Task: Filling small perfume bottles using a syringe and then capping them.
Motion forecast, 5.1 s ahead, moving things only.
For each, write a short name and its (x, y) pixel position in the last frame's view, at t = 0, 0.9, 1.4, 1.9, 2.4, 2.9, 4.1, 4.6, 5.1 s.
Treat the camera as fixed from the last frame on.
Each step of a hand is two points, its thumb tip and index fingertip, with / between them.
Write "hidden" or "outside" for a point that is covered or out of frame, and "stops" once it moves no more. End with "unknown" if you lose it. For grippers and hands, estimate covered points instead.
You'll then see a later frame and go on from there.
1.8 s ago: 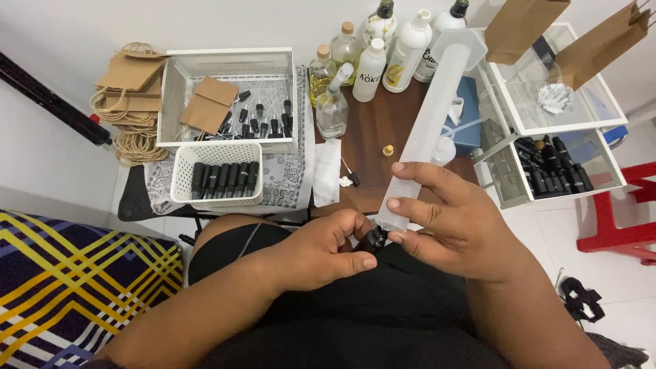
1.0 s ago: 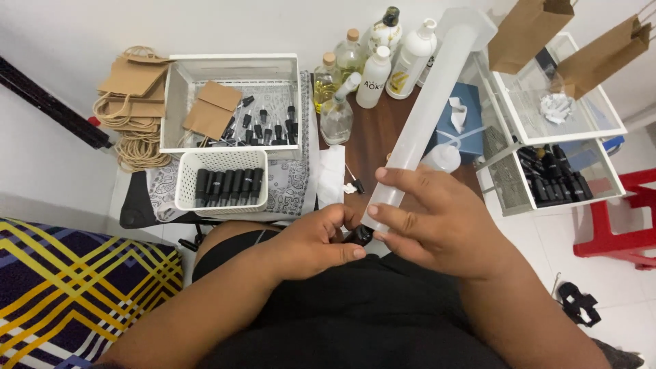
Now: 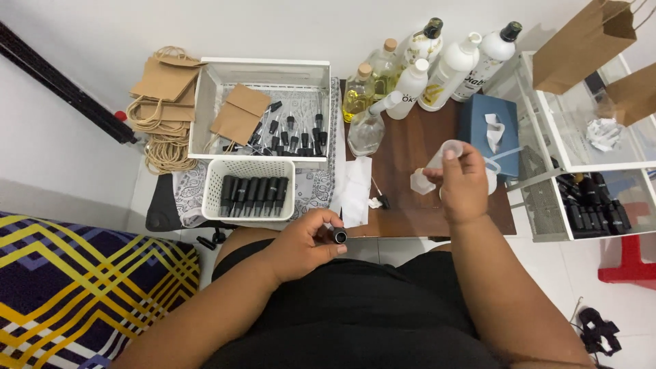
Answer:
small black perfume bottle: (333, 236) (346, 232) (352, 239) (369, 232) (369, 219) (341, 217) (358, 243) (361, 251) (352, 251)
black spray pump with dip tube: (382, 200) (382, 200) (381, 199) (404, 203) (483, 200) (446, 208) (438, 242) (393, 256) (376, 249)
left hand: (344, 249)/(339, 225) (361, 244)/(355, 226) (364, 250)/(359, 237) (383, 242)/(375, 230) (381, 227)/(370, 215) (352, 224)/(342, 214) (372, 253)/(366, 236) (378, 258)/(373, 239) (363, 258)/(366, 244)
right hand: (453, 153)/(455, 147) (458, 165)/(484, 150) (386, 219)/(375, 203) (402, 207)/(405, 201) (473, 198)/(489, 189) (437, 210)/(441, 204) (427, 244)/(433, 234) (384, 268)/(384, 248) (361, 259)/(368, 244)

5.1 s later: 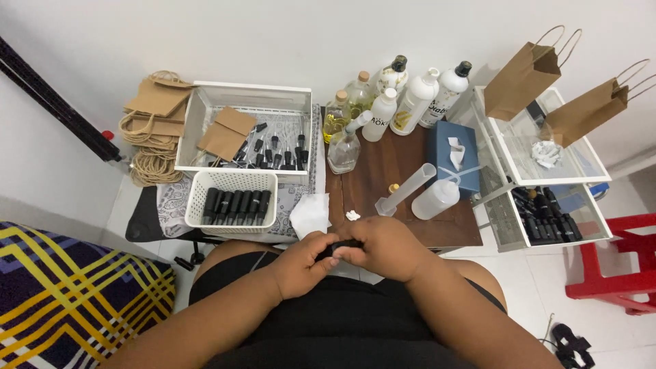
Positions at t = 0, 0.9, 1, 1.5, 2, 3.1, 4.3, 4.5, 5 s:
small black perfume bottle: (327, 251) (314, 242) (317, 244) (337, 245) (370, 250) (393, 235) (465, 243) (456, 247) (454, 250)
black spray pump with dip tube: (347, 245) (333, 236) (337, 238) (358, 240) (385, 241) (404, 213) (483, 231) (472, 231) (444, 232)
left hand: (336, 257)/(340, 245) (328, 248)/(330, 231) (333, 252)/(334, 234) (354, 248)/(356, 240) (367, 256)/(363, 261) (397, 223)/(396, 233) (344, 212)/(356, 226) (341, 214)/(352, 227) (337, 215)/(347, 227)
right hand: (333, 253)/(340, 241) (331, 246)/(323, 229) (332, 243)/(328, 229) (351, 246)/(367, 246) (384, 253)/(368, 225) (402, 228)/(385, 217) (496, 225)/(482, 230) (482, 230)/(469, 234) (479, 231)/(471, 235)

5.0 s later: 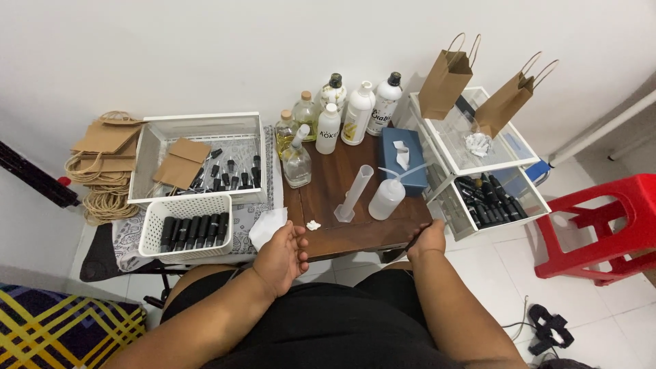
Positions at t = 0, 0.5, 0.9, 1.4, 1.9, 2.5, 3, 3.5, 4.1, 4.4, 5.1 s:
small black perfume bottle: (413, 243) (372, 251) (320, 265) (268, 261) (260, 241) (252, 235) (271, 221) (264, 215) (184, 176) (217, 171) hidden
black spray pump with dip tube: (397, 226) (367, 231) (306, 249) hidden hidden hidden hidden hidden hidden hidden hidden
white tissue sheet: (268, 228) (268, 228) (268, 228) (268, 228) (243, 229) (241, 231) (291, 216) (299, 213) stops
small flat brown paper bag: (182, 163) (182, 163) (182, 163) (182, 163) (182, 163) (182, 163) (182, 163) (182, 163) (182, 163) (182, 163) (209, 158)
left hand: (290, 223)/(302, 233) (302, 234)/(309, 243) (311, 250)/(306, 254) (272, 234)/(277, 244) (266, 240)/(260, 242) (262, 239)/(258, 240) (284, 223)/(280, 219) (274, 214)/(272, 212) (185, 181)/(189, 185) (221, 176)/(224, 170) (190, 167)/(181, 167)
right hand: (432, 221)/(425, 226) (366, 240)/(358, 229) (306, 278)/(301, 254) (342, 292)/(330, 270) (386, 277)/(394, 260) (392, 228)/(397, 232) (384, 233)/(396, 225) (373, 243)/(410, 216) (377, 250)/(413, 218) (378, 253)/(415, 222) (380, 252)/(417, 224)

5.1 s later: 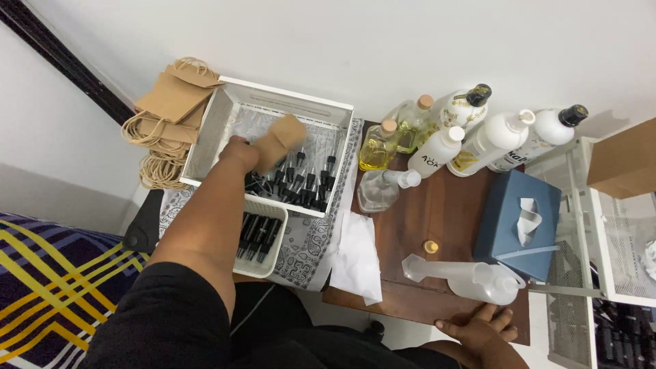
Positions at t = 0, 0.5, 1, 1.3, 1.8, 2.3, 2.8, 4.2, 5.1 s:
small black perfume bottle: hidden hidden (256, 134) (265, 150) (264, 281) (339, 341) outside hidden (224, 216)
black spray pump with dip tube: hidden hidden hidden (245, 141) (236, 257) (280, 328) outside hidden hidden
small flat brown paper bag: (277, 142) (283, 159) stops
small clear plastic cap: hidden hidden hidden (265, 125) (278, 243) (300, 315) outside hidden hidden
left hand: (253, 150)/(245, 143) (250, 152)/(257, 137) (257, 134)/(265, 132) (266, 119)/(274, 128) (271, 251)/(271, 255) outside/(358, 368) outside outside (211, 239)/(208, 241)
right hand: (435, 320)/(496, 303) (434, 320)/(496, 303) (434, 321)/(493, 307) (434, 323)/(495, 302) (435, 323)/(487, 300) outside/(355, 356) outside outside outside

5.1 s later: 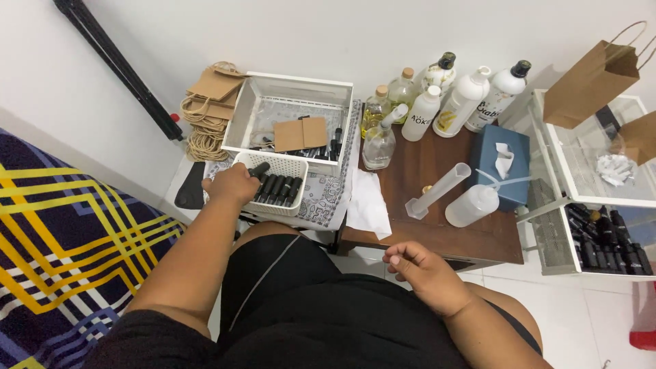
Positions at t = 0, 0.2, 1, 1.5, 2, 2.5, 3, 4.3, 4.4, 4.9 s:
translucent plastic measuring cylinder: (439, 190) (439, 190) (439, 190) (429, 186) (424, 167) (419, 162) (424, 154) stops
small black perfume bottle: (257, 170) (249, 176) (242, 180) stops
clear glass bottle: (378, 148) (378, 148) (378, 148) (378, 148) (378, 148) (378, 148) (378, 148) (353, 168) (341, 190) (332, 222)
clear plastic syringe: (395, 115) (395, 115) (395, 115) (395, 115) (395, 115) (395, 115) (395, 115) (420, 113) (412, 131) (379, 163)
left hand: (251, 179)/(248, 184) (263, 192)/(256, 187) (304, 225)/(323, 227) (322, 215)/(339, 220) (324, 216)/(339, 220) (328, 217)/(340, 220) (328, 222)/(342, 224) (316, 202)/(343, 214) (301, 195)/(349, 204) (307, 208)/(332, 215)
right hand: (392, 258)/(386, 258) (387, 254)/(380, 254) (457, 203)/(472, 196) (433, 184)/(452, 164) (438, 158)/(455, 149) (433, 150)/(446, 148) (383, 132)/(409, 128) (385, 122)/(389, 130) (376, 142)/(381, 150) (388, 178)/(365, 149)

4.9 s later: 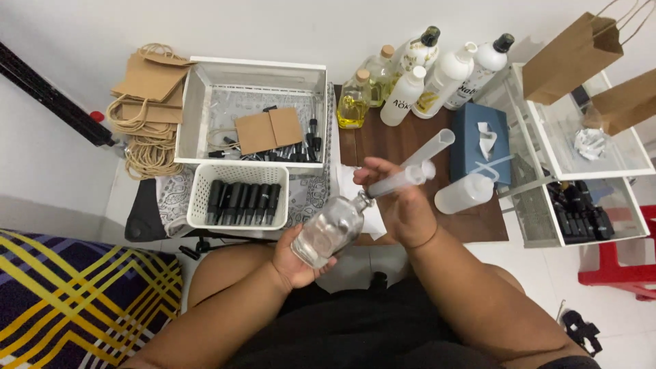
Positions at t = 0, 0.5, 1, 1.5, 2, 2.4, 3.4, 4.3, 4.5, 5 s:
clear plastic syringe: (398, 181) (392, 181) (394, 178) (395, 181) (400, 187) (400, 182) (410, 172) (394, 190) stops
left hand: (302, 225)/(329, 227) (303, 226)/(328, 226) (304, 226)/(328, 231) (302, 231)/(327, 242) (306, 233)/(329, 242) (306, 232)/(328, 240) (303, 232)/(320, 240) (301, 234)/(322, 239) stops
right hand: (415, 202)/(371, 159) (413, 165)/(391, 157) (420, 155)/(404, 148) (417, 162)/(395, 155) (426, 162)/(400, 164) (426, 159)/(395, 166) (447, 150)/(396, 172) (413, 165)/(394, 169) (416, 163)/(392, 162) (418, 162)/(393, 159)

